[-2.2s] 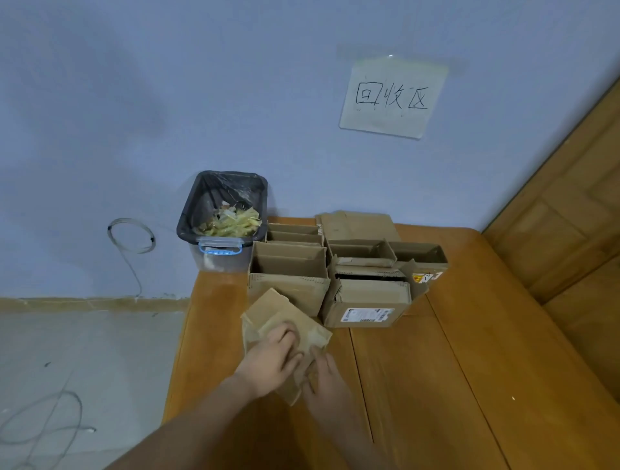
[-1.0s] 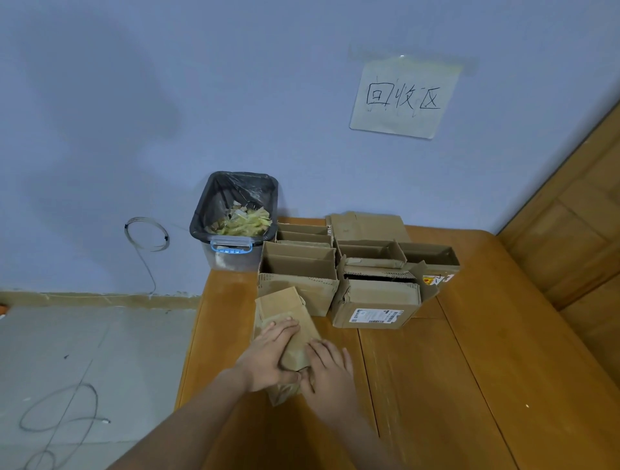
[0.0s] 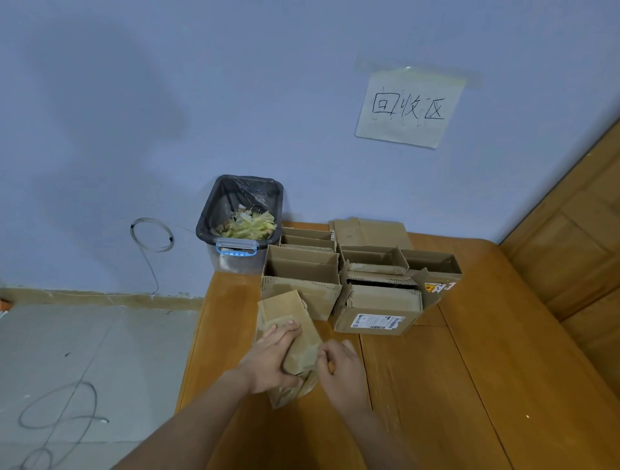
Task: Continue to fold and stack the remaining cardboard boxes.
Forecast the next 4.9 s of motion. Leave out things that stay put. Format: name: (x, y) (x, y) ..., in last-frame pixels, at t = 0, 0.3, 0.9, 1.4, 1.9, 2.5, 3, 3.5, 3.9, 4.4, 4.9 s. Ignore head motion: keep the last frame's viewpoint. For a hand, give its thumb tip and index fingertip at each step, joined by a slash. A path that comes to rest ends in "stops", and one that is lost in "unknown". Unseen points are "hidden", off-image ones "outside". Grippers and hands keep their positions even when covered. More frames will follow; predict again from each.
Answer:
small brown cardboard box: (289, 347) (291, 346) (291, 347) (289, 347) (292, 348) (290, 348) (288, 361) (314, 375) (311, 384) stops
left hand: (305, 378)/(301, 322) (306, 377)/(303, 321) (307, 375)/(302, 320) (303, 366)/(297, 315) (306, 365)/(301, 316) (308, 365)/(301, 315) (313, 376)/(330, 314) (311, 383)/(307, 317) (289, 395)/(292, 326) (288, 396)/(293, 328) (288, 399)/(295, 331)
right hand: (321, 353)/(318, 360) (316, 358)/(314, 330) (302, 390)/(298, 380) (307, 390)/(303, 375) (318, 391)/(312, 378) (321, 381)/(319, 372) (319, 348)/(315, 340) (323, 327)/(320, 316) (307, 361)/(299, 346) (302, 349)/(301, 349) (308, 349)/(304, 349)

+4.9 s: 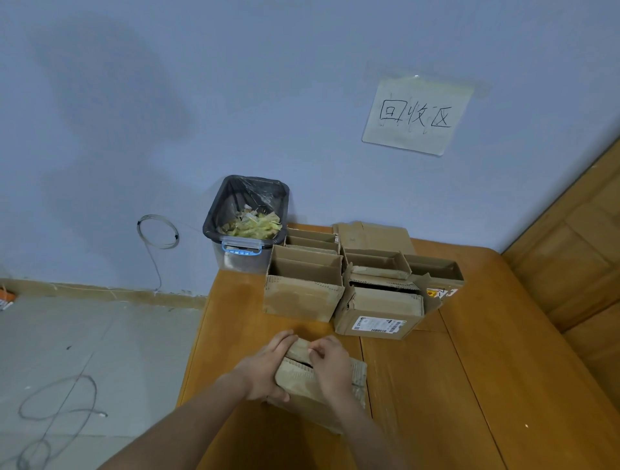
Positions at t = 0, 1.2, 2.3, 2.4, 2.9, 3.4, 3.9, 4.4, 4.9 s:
small brown cardboard box: (314, 384) (313, 386) (315, 391) (313, 392) (285, 395) (289, 397) (285, 393) (288, 398) (290, 400)
crumpled strip of yellowish packing tape: hidden (316, 360) hidden hidden hidden (308, 388) (317, 393) (326, 398) (335, 403)
left hand: (289, 397)/(298, 330) (289, 399)/(300, 331) (298, 400)/(299, 339) (295, 402)/(297, 340) (279, 415)/(284, 347) (290, 429)/(287, 352) stops
right hand: (310, 348)/(306, 348) (326, 351)/(321, 353) (328, 399)/(318, 370) (328, 406)/(318, 381) (294, 413)/(288, 376) (314, 421)/(305, 390) (286, 419)/(281, 380) (329, 440)/(318, 408) (346, 439)/(340, 417)

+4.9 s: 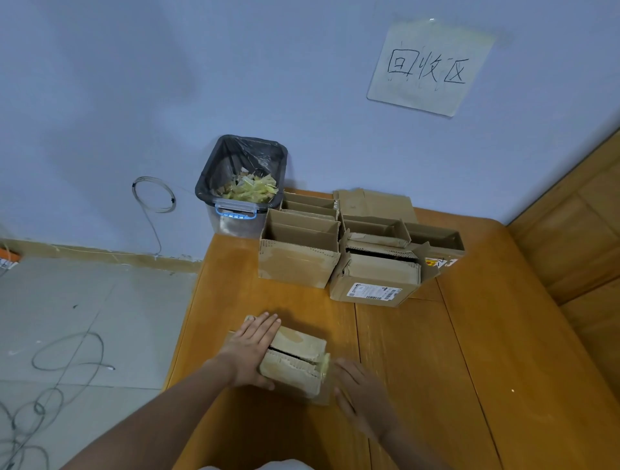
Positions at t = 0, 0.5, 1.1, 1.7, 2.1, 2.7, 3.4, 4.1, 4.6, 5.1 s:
small brown cardboard box: (281, 360) (277, 351) (268, 346) (263, 338) (267, 340) (268, 314) (267, 277) (269, 286) stops
crumpled strip of yellowish packing tape: (325, 364) (316, 342) (310, 340) (307, 329) (316, 337) (330, 302) (282, 202) hidden hidden hidden
left hand: (278, 384)/(278, 314) (275, 375)/(271, 309) (261, 369)/(259, 306) (258, 365)/(251, 304) (261, 365)/(254, 304) (270, 330)/(263, 273) (268, 289)/(265, 241) (268, 301)/(274, 261) (268, 303)/(273, 266) (266, 305)/(271, 266)
right hand: (334, 397)/(329, 377) (312, 387)/(309, 351) (307, 396)/(312, 352) (291, 372)/(303, 329) (309, 376)/(317, 336) (328, 327)/(325, 306) (289, 207)/(284, 198) (239, 182)/(239, 178) (239, 189)/(227, 189) (233, 186)/(229, 187)

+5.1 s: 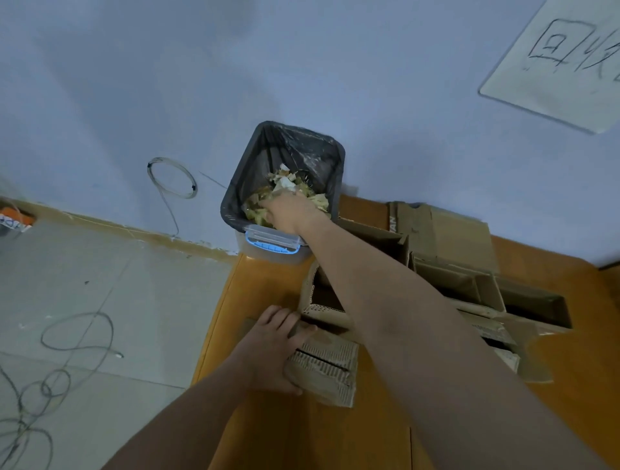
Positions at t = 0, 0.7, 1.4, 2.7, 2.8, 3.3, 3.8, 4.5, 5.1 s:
small brown cardboard box: (306, 363) (308, 384) (307, 469) outside outside (308, 465) (312, 463) outside outside
left hand: (303, 393)/(311, 325) (309, 415)/(312, 338) (313, 446)/(310, 413) outside/(330, 428) outside/(327, 426) outside/(315, 409) (276, 450)/(292, 396) outside/(315, 407) outside/(312, 415)
right hand: (272, 209)/(267, 206) (328, 330)/(323, 303) (332, 441)/(332, 401) outside/(340, 418) (317, 452)/(340, 399) (328, 448)/(334, 397) (369, 436)/(371, 393) outside/(362, 412) outside/(337, 425)

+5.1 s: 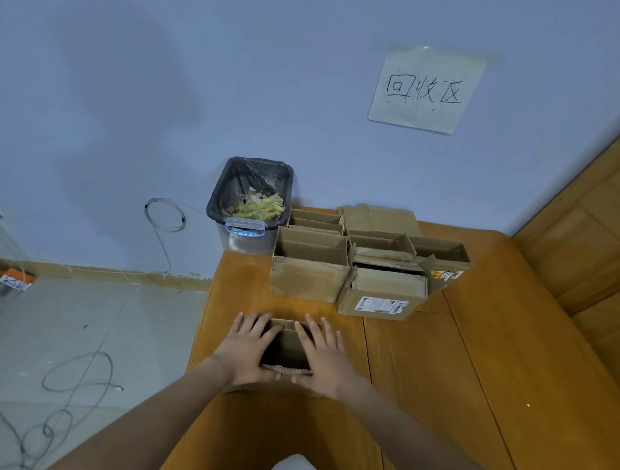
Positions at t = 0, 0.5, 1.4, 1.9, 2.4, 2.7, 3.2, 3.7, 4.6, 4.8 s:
small brown cardboard box: (283, 359) (290, 361) (294, 331) (291, 338) (292, 356) (291, 354) (292, 356) (298, 369) (324, 342) (328, 328)
left hand: (282, 376)/(280, 323) (292, 360)/(282, 318) (275, 341)/(264, 301) (279, 349)/(279, 319) (278, 364)/(275, 335) (278, 360)/(271, 330) (279, 361)/(270, 329) (285, 372)/(273, 338) (309, 345)/(303, 329) (306, 333)/(304, 322)
right hand: (291, 379)/(296, 320) (302, 364)/(302, 307) (315, 332)/(321, 296) (306, 347)/(310, 320) (303, 364)/(309, 339) (289, 363)/(298, 333) (313, 358)/(327, 339) (326, 364)/(333, 345) (351, 326)/(361, 309) (352, 314)/(354, 293)

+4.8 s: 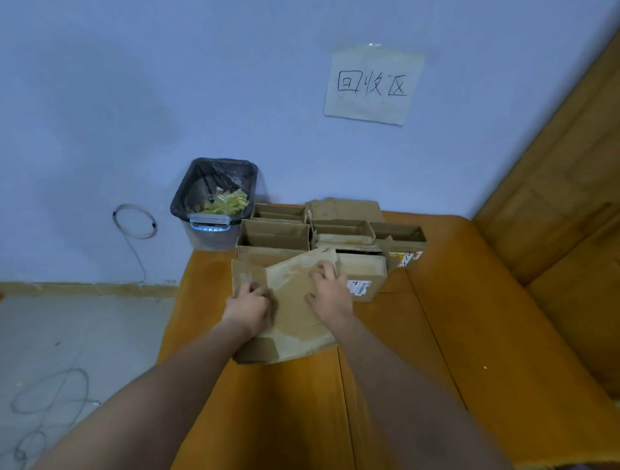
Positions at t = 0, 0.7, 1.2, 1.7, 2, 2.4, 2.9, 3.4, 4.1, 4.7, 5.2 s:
small brown cardboard box: (289, 306) (302, 275) (342, 242) (391, 214) (393, 196) (380, 181) (359, 178) (350, 216) (351, 217) (360, 206) (360, 206)
left hand: (268, 312)/(267, 303) (268, 270)/(274, 258) (308, 223)/(315, 208) (361, 198)/(359, 188) (369, 200)/(368, 192) (364, 181)/(355, 172) (344, 179)/(337, 169) (339, 222)/(332, 212) (334, 224)/(332, 215) (371, 208)/(364, 194) (356, 245)/(345, 229)
right hand: (310, 291)/(312, 272) (334, 260)/(348, 245) (380, 245)/(378, 225) (432, 215)/(430, 200) (431, 196)/(427, 183) (410, 183)/(407, 175) (380, 182)/(382, 172) (371, 217)/(369, 210) (377, 215)/(373, 212) (387, 208)/(384, 204) (373, 245)/(374, 234)

